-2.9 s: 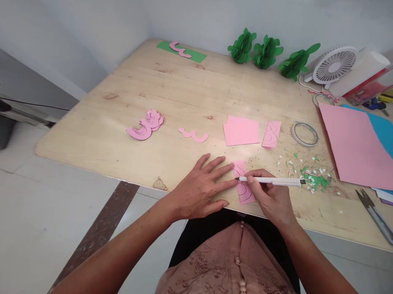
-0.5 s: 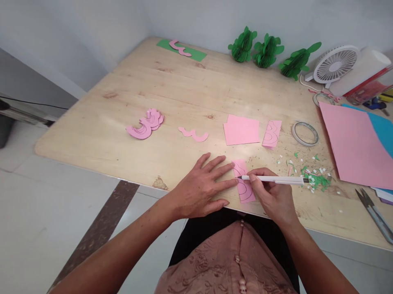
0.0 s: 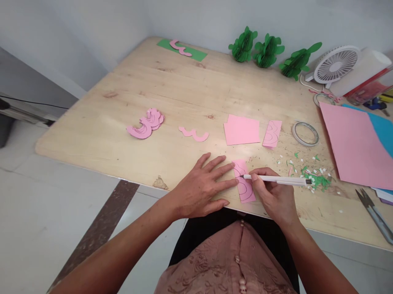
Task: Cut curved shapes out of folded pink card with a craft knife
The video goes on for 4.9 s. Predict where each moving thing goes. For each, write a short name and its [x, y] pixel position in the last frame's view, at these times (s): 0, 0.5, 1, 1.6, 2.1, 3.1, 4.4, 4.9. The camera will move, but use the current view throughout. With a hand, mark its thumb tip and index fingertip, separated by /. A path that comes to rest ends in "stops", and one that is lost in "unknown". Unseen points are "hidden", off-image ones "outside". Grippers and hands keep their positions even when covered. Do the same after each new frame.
white pen with black tip: [276, 179] [276, 179] [271, 177] [273, 177] [275, 177] [268, 179] [267, 231] [264, 231]
wavy pink card template: [244, 182] [244, 182] [244, 182] [244, 182] [244, 182] [244, 182] [245, 189] [246, 191]
left hand: [227, 202]/[238, 183] [227, 202]/[238, 184] [227, 202]/[239, 183] [227, 202]/[239, 183] [227, 203]/[238, 184] [227, 201]/[240, 182] [237, 207]/[243, 205] [241, 211]/[245, 204]
right hand: [252, 176]/[249, 179] [253, 175]/[249, 177] [249, 175]/[246, 179] [251, 175]/[247, 178] [252, 175]/[249, 177] [246, 172]/[242, 173] [257, 209]/[251, 196] [254, 212]/[250, 199]

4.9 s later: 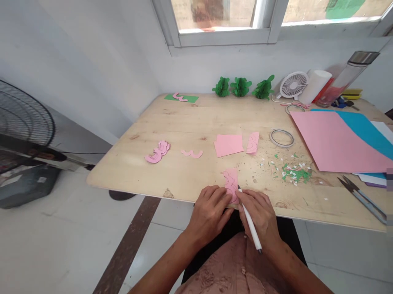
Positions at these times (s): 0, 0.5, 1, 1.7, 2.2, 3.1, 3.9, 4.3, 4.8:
white pen with black tip: [250, 220] [248, 222] [249, 216] [242, 209] [241, 209] [241, 208] [243, 209] stops
left hand: [230, 206]/[232, 199] [225, 207]/[230, 205] [223, 198]/[229, 192] [223, 190]/[229, 182] stops
right hand: [241, 205]/[235, 194] [239, 207]/[232, 197] [241, 201]/[233, 191] [236, 198]/[227, 184] [236, 199]/[227, 186] [236, 198]/[228, 184] [238, 198]/[230, 184] stops

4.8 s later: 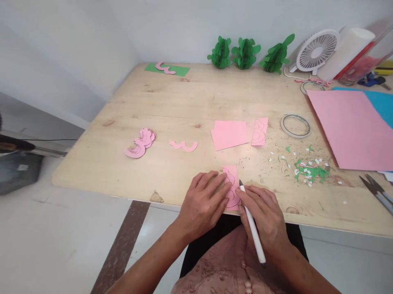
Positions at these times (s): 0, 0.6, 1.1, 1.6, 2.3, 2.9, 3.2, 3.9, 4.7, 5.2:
white pen with black tip: [252, 222] [252, 224] [253, 224] [266, 193] [263, 183] [261, 183] [261, 184] [265, 190] [268, 192] [265, 191]
right hand: [244, 205]/[235, 192] [245, 206]/[235, 193] [245, 204]/[235, 192] [243, 182]/[235, 176] [238, 176]/[235, 177] [236, 176]/[233, 175] [238, 177]/[233, 177] [241, 180]/[237, 180] stops

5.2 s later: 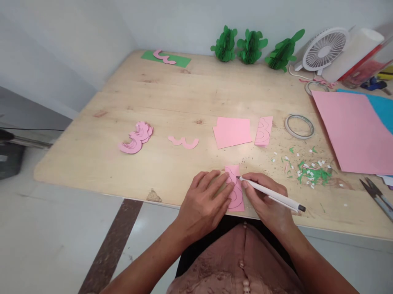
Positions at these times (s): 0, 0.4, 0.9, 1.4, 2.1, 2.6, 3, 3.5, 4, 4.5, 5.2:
white pen with black tip: [271, 193] [272, 196] [273, 199] [273, 201] [272, 206] [290, 210] [264, 219] [265, 219] [267, 220] [268, 218] [270, 190]
wavy pink card template: [236, 187] [236, 187] [236, 187] [236, 187] [236, 187] [236, 187] [234, 190] [228, 194] [212, 180] stops
left hand: [227, 198]/[235, 187] [228, 198]/[235, 187] [227, 198]/[235, 187] [228, 198]/[234, 187] [229, 198]/[235, 188] [227, 199]/[235, 189] [233, 214]/[240, 202] [223, 212]/[233, 209] [206, 198]/[217, 189] [229, 201]/[237, 194] [229, 201]/[236, 193]
right hand: [247, 182]/[242, 181] [247, 184]/[242, 183] [247, 186]/[243, 186] [248, 188]/[242, 188] [245, 192]/[240, 192] [262, 191]/[256, 182] [249, 199]/[237, 187] [249, 199]/[239, 186] [249, 199]/[239, 188] [249, 198]/[239, 187] [245, 182]/[243, 181]

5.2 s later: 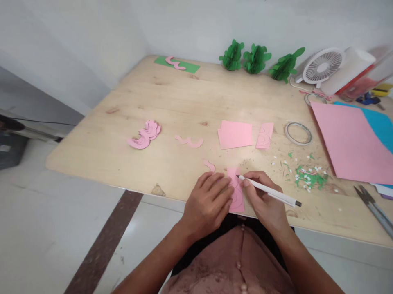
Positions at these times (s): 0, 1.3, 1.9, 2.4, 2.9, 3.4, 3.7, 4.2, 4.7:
white pen with black tip: [268, 189] [273, 213] [272, 215] [279, 215] [278, 214] [277, 216] [259, 221] [252, 219] [251, 217]
folded pink card strip with drawn curves: [235, 190] [235, 190] [236, 192] [236, 191] [206, 166] [235, 184] stops
wavy pink card template: [211, 168] [211, 168] [211, 168] [211, 168] [188, 157] [187, 151] stops
left hand: [229, 198]/[236, 192] [221, 202]/[231, 193] [229, 213]/[237, 211] [227, 211]/[237, 211] [201, 185]/[208, 183] [228, 205]/[238, 203] [222, 170]/[227, 168] [218, 151]/[219, 157] [217, 150]/[218, 156]
right hand: [245, 181]/[243, 180] [252, 196]/[245, 184] [252, 197]/[245, 186] [256, 196]/[251, 186] [256, 197]/[252, 184] [256, 198]/[251, 185] [247, 200]/[239, 188] [244, 201]/[233, 189] [244, 200]/[234, 187]

